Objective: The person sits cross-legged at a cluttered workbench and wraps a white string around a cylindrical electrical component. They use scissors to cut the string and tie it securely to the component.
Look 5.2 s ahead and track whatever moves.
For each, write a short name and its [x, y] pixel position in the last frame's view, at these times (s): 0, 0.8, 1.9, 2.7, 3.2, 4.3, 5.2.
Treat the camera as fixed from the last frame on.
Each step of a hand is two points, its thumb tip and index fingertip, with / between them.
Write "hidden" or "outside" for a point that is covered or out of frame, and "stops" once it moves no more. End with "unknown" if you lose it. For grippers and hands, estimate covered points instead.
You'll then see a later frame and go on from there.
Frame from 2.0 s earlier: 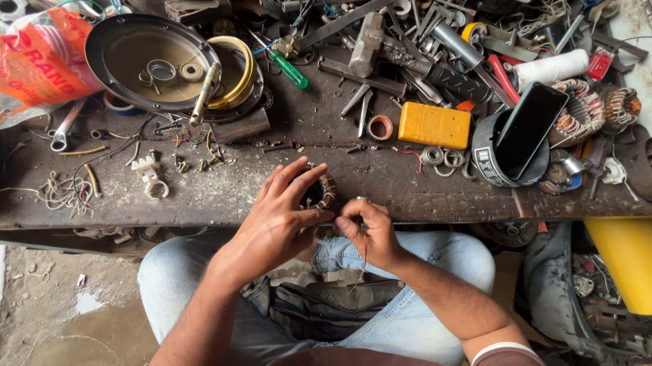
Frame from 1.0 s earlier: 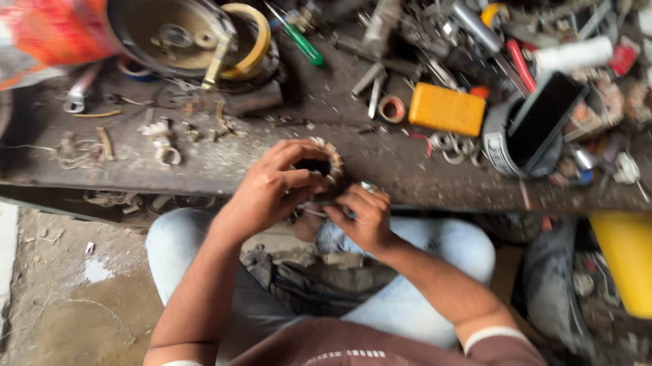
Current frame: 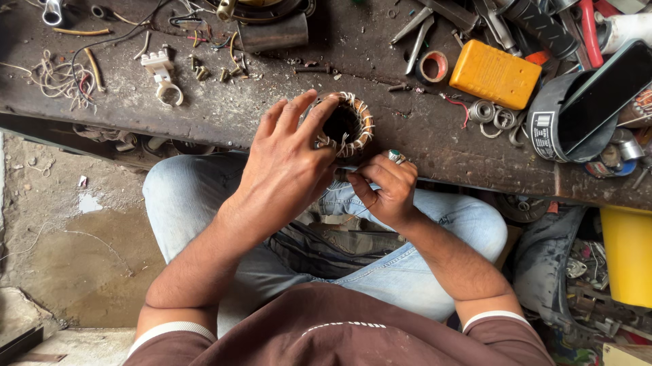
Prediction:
cylindrical motor stator with copper windings: [343, 125] [345, 130] [360, 128] [350, 119] stops
white string: [340, 178] [327, 180] [364, 146] [300, 127] [292, 66] [304, 49] [312, 48]
thin copper wire needle: [351, 191] [334, 169] hidden [304, 156] outside outside outside
left hand: [333, 171]/[330, 156] [336, 136]/[341, 106] [348, 146]/[347, 143] [252, 86]/[248, 59] [250, 73]/[248, 55] [308, 136]/[287, 126] [327, 120]/[319, 125]
right hand: [348, 172]/[360, 176] [350, 175]/[362, 178] [342, 159]/[381, 99] [418, 208]/[397, 175] [409, 41]/outside [386, 132]/[398, 127] [354, 147]/[389, 84]

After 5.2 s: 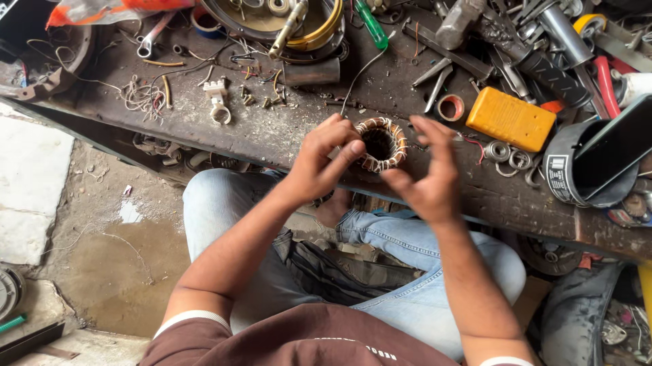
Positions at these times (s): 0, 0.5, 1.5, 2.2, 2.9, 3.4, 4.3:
cylindrical motor stator with copper windings: [378, 145] [380, 147] [379, 145] [379, 146] [385, 146] [398, 145] [399, 144]
white string: [352, 86] [358, 82] [354, 88] [357, 87] [367, 79] [351, 92] [351, 100]
left hand: [360, 147]/[352, 151] [351, 130]/[351, 145] [332, 119]/[336, 132] [367, 154]/[354, 115] [359, 133]/[357, 98] [358, 160]/[357, 152] [369, 169]/[360, 160]
right hand: [382, 173]/[418, 120] [352, 176]/[396, 120] [352, 181]/[403, 119] [352, 179]/[401, 121] [355, 180]/[403, 119] [404, 182]/[424, 126] [419, 167]/[429, 128]

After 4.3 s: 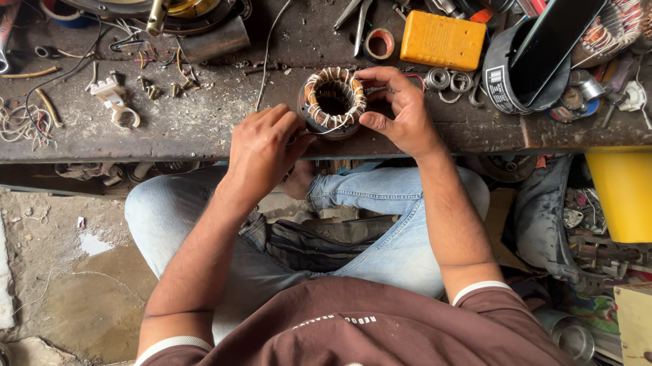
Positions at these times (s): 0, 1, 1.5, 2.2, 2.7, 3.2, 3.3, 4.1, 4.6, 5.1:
white string: [266, 66] [290, 122] [377, 126] [318, 171] [298, 223] [336, 191] [337, 192] [321, 168] [315, 169] [306, 160]
thin copper wire needle: hidden hidden hidden [325, 204] [333, 185] [341, 168] [342, 167] [350, 132] [347, 133] [343, 124]
left hand: [311, 137]/[298, 130] [329, 191]/[323, 186] [129, 123]/[135, 123] [335, 323]/[338, 264] [312, 251]/[327, 235] [333, 167]/[336, 157] [331, 165]/[333, 152] [317, 136]/[311, 128] [318, 144]/[321, 109] [335, 107]/[320, 106]
right hand: [360, 121]/[361, 74] [338, 177]/[346, 140] [407, 131]/[395, 132] [337, 202]/[331, 184] [333, 188]/[329, 177] [356, 182]/[357, 177] [355, 179]/[356, 173] [354, 155]/[354, 145] [346, 146]/[342, 139] [345, 131]/[346, 126]

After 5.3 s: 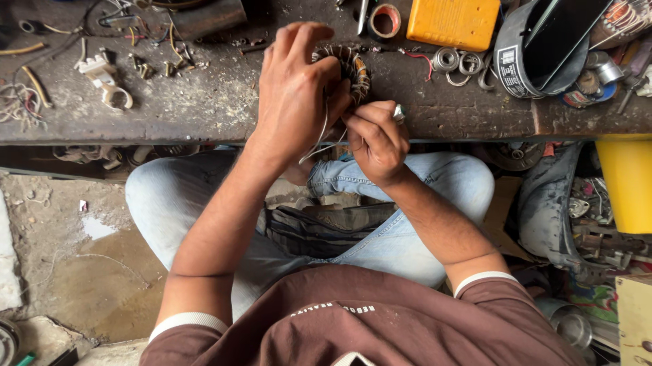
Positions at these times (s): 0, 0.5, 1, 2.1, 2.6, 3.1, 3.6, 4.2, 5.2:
cylindrical motor stator with copper windings: [343, 78] [344, 77] [342, 79] [321, 106] [353, 105] [338, 94] [322, 86] [325, 54] [341, 93]
white string: [318, 142] [317, 136] [343, 132] [384, 91] [416, 160] [434, 201] [447, 228] [327, 121] [373, 173]
thin copper wire needle: [340, 105] [321, 94] [299, 81] hidden hidden hidden hidden [479, 77] [394, 136]
left hand: [344, 91]/[331, 82] [348, 87]/[342, 85] [316, 49]/[312, 48] [351, 181]/[365, 166] [348, 126]/[353, 93] [324, 113]/[334, 100] [314, 107]/[325, 87] [321, 103]/[313, 7] [346, 136]/[332, 42]
right hand: [346, 117]/[348, 116] [343, 119]/[351, 112] [367, 122]/[399, 91] unknown

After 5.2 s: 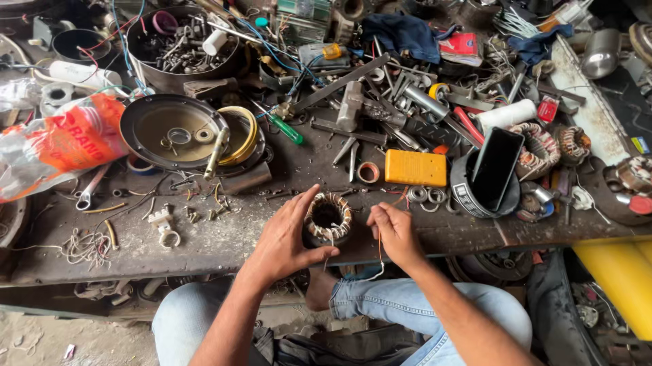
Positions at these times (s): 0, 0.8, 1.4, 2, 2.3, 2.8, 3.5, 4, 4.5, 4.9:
cylindrical motor stator with copper windings: [328, 219] [327, 233] [316, 235] [316, 235] [316, 235] [308, 240] [311, 243] [307, 252] stops
white string: [367, 278] [340, 263] [348, 338] [361, 355] [344, 352] [341, 357] [437, 287] [398, 348] [280, 308] [290, 301]
thin copper wire needle: [380, 242] [360, 262] [337, 284] [338, 300] [357, 314] [376, 318] [375, 276] [375, 251] hidden hidden
left hand: [337, 253]/[315, 182] [340, 277]/[318, 200] [341, 305]/[344, 278] [307, 268]/[308, 267] [309, 264]/[311, 270] [303, 254]/[295, 229] [319, 279]/[308, 241] [388, 357]/[381, 302] [320, 341]/[355, 298] [345, 279]/[328, 263]
right hand: [373, 210]/[371, 225] [372, 225]/[377, 233] [340, 292]/[341, 293] [346, 304]/[333, 296] [341, 322]/[338, 310] [360, 326]/[354, 308] [424, 216]/[416, 200] [390, 262]/[384, 252] [355, 251]/[350, 237] [363, 283]/[363, 256]

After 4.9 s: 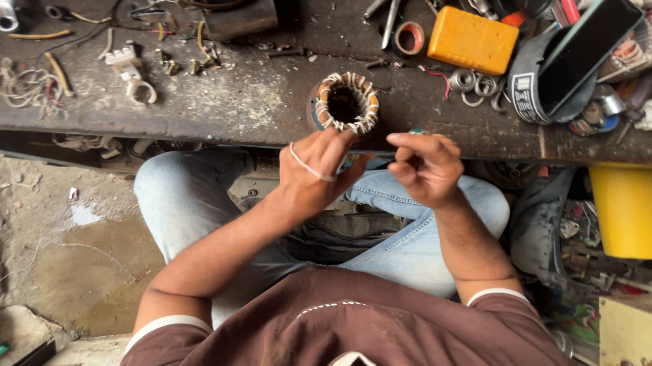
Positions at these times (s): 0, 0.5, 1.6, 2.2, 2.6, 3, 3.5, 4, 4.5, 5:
cylindrical motor stator with copper windings: [345, 106] [345, 106] [373, 89] [373, 92] [383, 91] [380, 93] [377, 93] [369, 96] [363, 96] [330, 99]
white string: [309, 169] [304, 163] [297, 120] [292, 122] [333, 116] [274, 123] [331, 134] [283, 134] [279, 121] [283, 132]
thin copper wire needle: hidden hidden [224, 147] [229, 151] [229, 145] [275, 193] [207, 179] [328, 196] [295, 195] hidden
left hand: [370, 157]/[358, 134] [351, 142]/[340, 141] [337, 117]/[331, 124] [328, 121]/[324, 127] [328, 127]/[303, 135] [329, 125]/[309, 125] [337, 164]/[335, 151] [338, 132]/[320, 117] [331, 139]/[310, 128] [333, 141]/[313, 132]
right hand: [390, 162]/[395, 135] [432, 94]/[427, 89] [339, 135]/[375, 70] [338, 138]/[378, 72] [345, 136]/[378, 70] [344, 135]/[373, 78] [344, 136]/[373, 83] [342, 139]/[370, 83] [335, 145]/[367, 84] [333, 141]/[365, 81]

